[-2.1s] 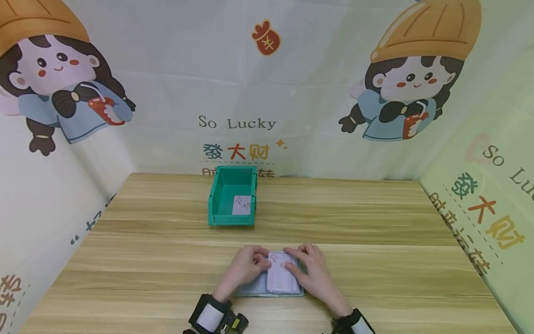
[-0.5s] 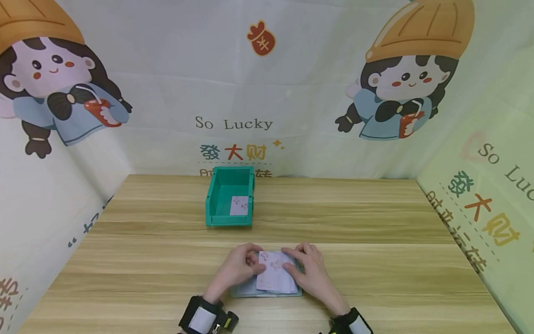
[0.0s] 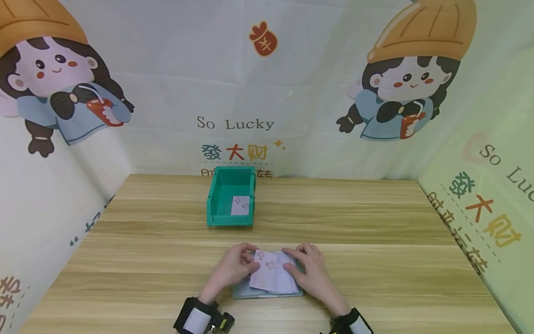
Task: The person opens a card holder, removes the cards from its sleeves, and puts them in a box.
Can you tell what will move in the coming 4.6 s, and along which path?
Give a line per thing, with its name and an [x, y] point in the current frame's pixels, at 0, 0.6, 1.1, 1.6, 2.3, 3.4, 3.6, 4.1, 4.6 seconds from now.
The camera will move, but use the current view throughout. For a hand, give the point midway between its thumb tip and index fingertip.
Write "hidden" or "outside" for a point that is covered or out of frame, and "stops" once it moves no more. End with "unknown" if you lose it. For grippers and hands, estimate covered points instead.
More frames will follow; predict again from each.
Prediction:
pale pink patterned card: [264, 270] [247, 257] [239, 220] [237, 204] stops
left hand: [253, 252] [237, 239] [228, 212] [225, 198] [231, 196] [241, 205] [254, 226] [265, 258] [265, 258]

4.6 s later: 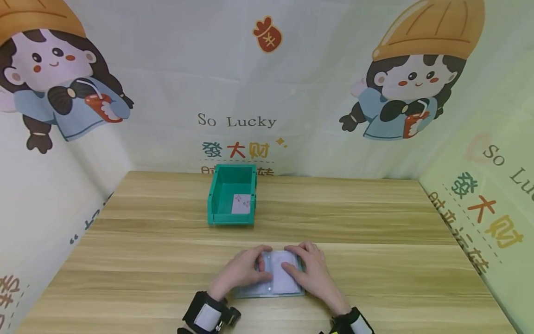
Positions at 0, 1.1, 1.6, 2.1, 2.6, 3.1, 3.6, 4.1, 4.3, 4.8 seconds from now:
left hand: [266, 257] [270, 244] [259, 248] [250, 253] [264, 260] stops

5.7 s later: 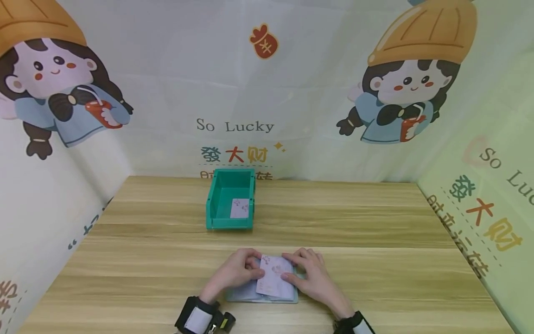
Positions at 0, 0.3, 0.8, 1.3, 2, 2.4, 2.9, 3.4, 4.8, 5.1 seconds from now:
pale pink patterned card: [270, 276] [260, 272] [243, 236] [237, 205] [241, 203] [242, 206] stops
left hand: [258, 260] [250, 255] [232, 224] [226, 200] [231, 200] [233, 202] [234, 213] [236, 214] [264, 262] [264, 262]

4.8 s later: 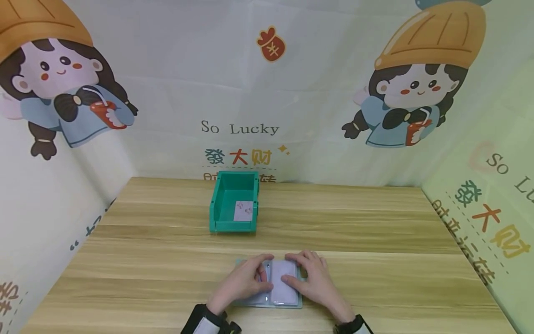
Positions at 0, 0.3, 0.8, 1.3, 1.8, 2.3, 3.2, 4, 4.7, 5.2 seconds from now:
left hand: [267, 265] [267, 265] [267, 264] [266, 263] [267, 252] [270, 251] [249, 255] [266, 265] stops

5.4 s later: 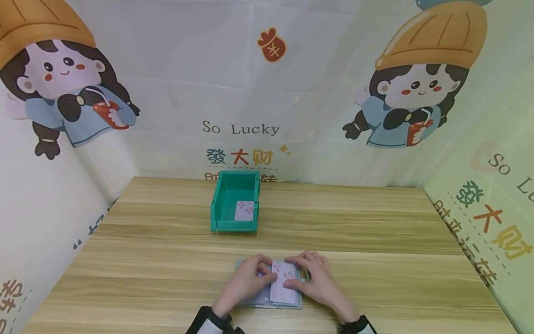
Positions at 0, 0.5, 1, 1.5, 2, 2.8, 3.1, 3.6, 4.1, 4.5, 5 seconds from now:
pale pink patterned card: [283, 282] [283, 282] [282, 283] [281, 283] [279, 282] [251, 260] [243, 229] [238, 203] [245, 207] stops
left hand: [269, 263] [267, 263] [268, 265] [267, 264] [266, 263] [243, 242] [233, 219] [228, 199] [236, 201] [238, 211] [240, 209]

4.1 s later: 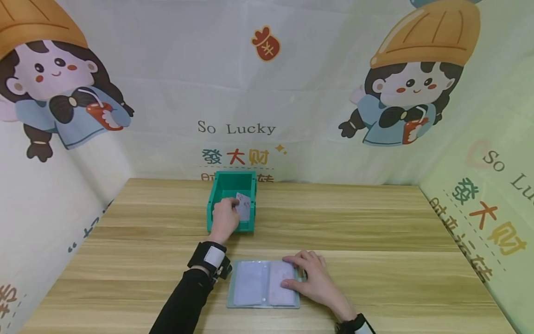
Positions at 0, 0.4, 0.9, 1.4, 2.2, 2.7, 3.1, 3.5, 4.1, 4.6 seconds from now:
left hand: [232, 202] [235, 212] [237, 210] [261, 248] [264, 257] [259, 249] [253, 253] [249, 257] [261, 264] [262, 264]

